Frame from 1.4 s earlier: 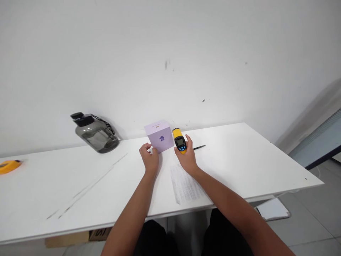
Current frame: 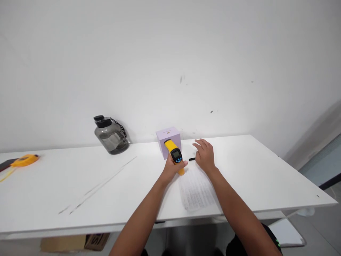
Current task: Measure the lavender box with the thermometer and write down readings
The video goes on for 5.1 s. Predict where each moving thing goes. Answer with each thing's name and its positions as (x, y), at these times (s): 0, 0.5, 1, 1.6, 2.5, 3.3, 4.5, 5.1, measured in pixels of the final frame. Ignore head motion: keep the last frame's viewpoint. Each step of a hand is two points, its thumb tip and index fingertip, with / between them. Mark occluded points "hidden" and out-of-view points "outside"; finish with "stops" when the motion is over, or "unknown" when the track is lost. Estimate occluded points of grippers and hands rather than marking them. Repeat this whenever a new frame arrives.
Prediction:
yellow infrared thermometer: (174, 154) (174, 153) (179, 152) (178, 151) (179, 151) (179, 151) (179, 152) (184, 154)
black pen: (193, 159) (197, 159) (209, 156) (217, 166) (216, 166) (216, 165) (196, 154) (198, 157)
left hand: (187, 161)/(179, 150) (187, 159)/(180, 156) (188, 160)/(180, 155) (187, 160)/(178, 155) (188, 160)/(178, 155) (188, 159)/(179, 156) (188, 161)/(182, 156) (194, 170)/(186, 155)
right hand: (197, 153)/(190, 146) (203, 157)/(197, 156) (206, 155)/(211, 159) (202, 166)/(212, 173) (203, 168)/(212, 174) (204, 166)/(214, 172) (205, 152)/(203, 153) (182, 168)/(183, 159)

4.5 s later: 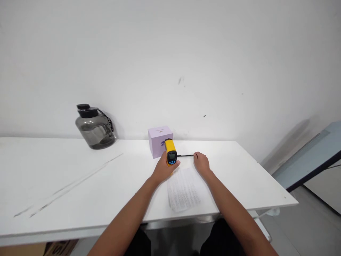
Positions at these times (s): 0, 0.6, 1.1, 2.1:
yellow infrared thermometer: (170, 152) (175, 155) (188, 155) (187, 155)
left hand: (178, 162)/(172, 157) (184, 171)/(177, 156) (170, 156)/(157, 144) (164, 155)/(152, 147)
right hand: (195, 155)/(192, 156) (172, 168)/(173, 159) (182, 158)/(183, 154) (182, 159)/(183, 156)

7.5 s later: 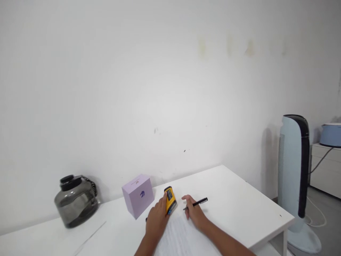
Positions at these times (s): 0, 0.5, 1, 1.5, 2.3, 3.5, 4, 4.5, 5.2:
yellow infrared thermometer: (169, 201) (170, 201) (172, 198) (172, 199) (172, 199) (172, 199) (168, 195) (151, 194) (164, 194)
black pen: (197, 203) (194, 208) (193, 206) (189, 214) (187, 214) (183, 214) (184, 198) (165, 200) (168, 200)
left hand: (164, 213)/(168, 195) (168, 210)/(171, 192) (172, 208)/(170, 193) (171, 210)/(170, 193) (171, 210)/(169, 192) (171, 209)/(169, 192) (169, 204)/(163, 189) (160, 196)/(144, 191) (172, 206)/(154, 192)
right hand: (187, 196)/(181, 203) (183, 204)/(182, 202) (182, 206)/(184, 213) (181, 220)/(189, 230) (182, 222)/(190, 230) (182, 221)/(191, 228) (182, 190)/(184, 200) (180, 195)/(177, 192) (160, 210)/(161, 202)

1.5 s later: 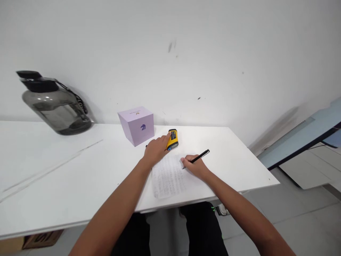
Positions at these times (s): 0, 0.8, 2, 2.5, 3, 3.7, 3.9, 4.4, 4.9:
yellow infrared thermometer: (172, 140) (172, 140) (171, 139) (169, 136) (151, 129) (166, 133) (171, 135) (187, 134) (171, 137)
black pen: (197, 159) (194, 158) (194, 158) (199, 144) (172, 139) (193, 141) stops
lavender box: (137, 125) (137, 125) (137, 125) (137, 125) (137, 125) (137, 125) (137, 125) (137, 124) (145, 128)
left hand: (169, 148)/(170, 135) (169, 148)/(170, 133) (169, 147)/(170, 133) (168, 143)/(164, 129) (161, 134)/(143, 124) (172, 145)/(156, 128) (169, 150)/(165, 128) (142, 130)/(106, 123) (152, 137)/(135, 131)
right hand: (181, 159)/(186, 167) (181, 160)/(186, 167) (181, 160)/(188, 167) (188, 135)/(185, 144) (180, 139)/(178, 136) (161, 146)/(162, 139) (163, 145)/(164, 140) (178, 136)/(180, 139) (165, 146)/(166, 144)

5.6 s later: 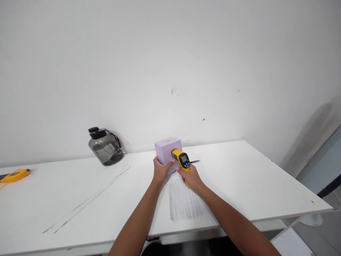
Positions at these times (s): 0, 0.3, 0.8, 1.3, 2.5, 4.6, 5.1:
yellow infrared thermometer: (182, 161) (182, 161) (182, 161) hidden (184, 156) (212, 144) (212, 144)
black pen: (193, 162) (193, 162) (193, 162) (193, 162) (193, 162) (193, 162) (183, 166)

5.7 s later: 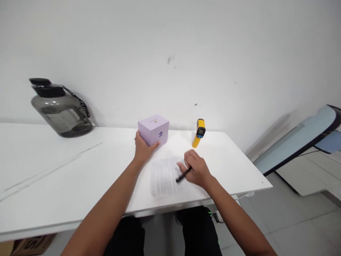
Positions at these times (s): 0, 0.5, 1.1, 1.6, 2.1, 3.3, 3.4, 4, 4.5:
black pen: (184, 174) (198, 166) (195, 165) (195, 165) (196, 164) (194, 158) (193, 158) (175, 160) (172, 159)
right hand: (178, 164)/(186, 169) (182, 161)/(183, 169) (181, 164)/(186, 171) (181, 164)/(186, 171) (182, 163)/(187, 171) (181, 152)/(181, 159) (178, 151)/(178, 157) (179, 152)/(174, 146) (191, 136)/(207, 129)

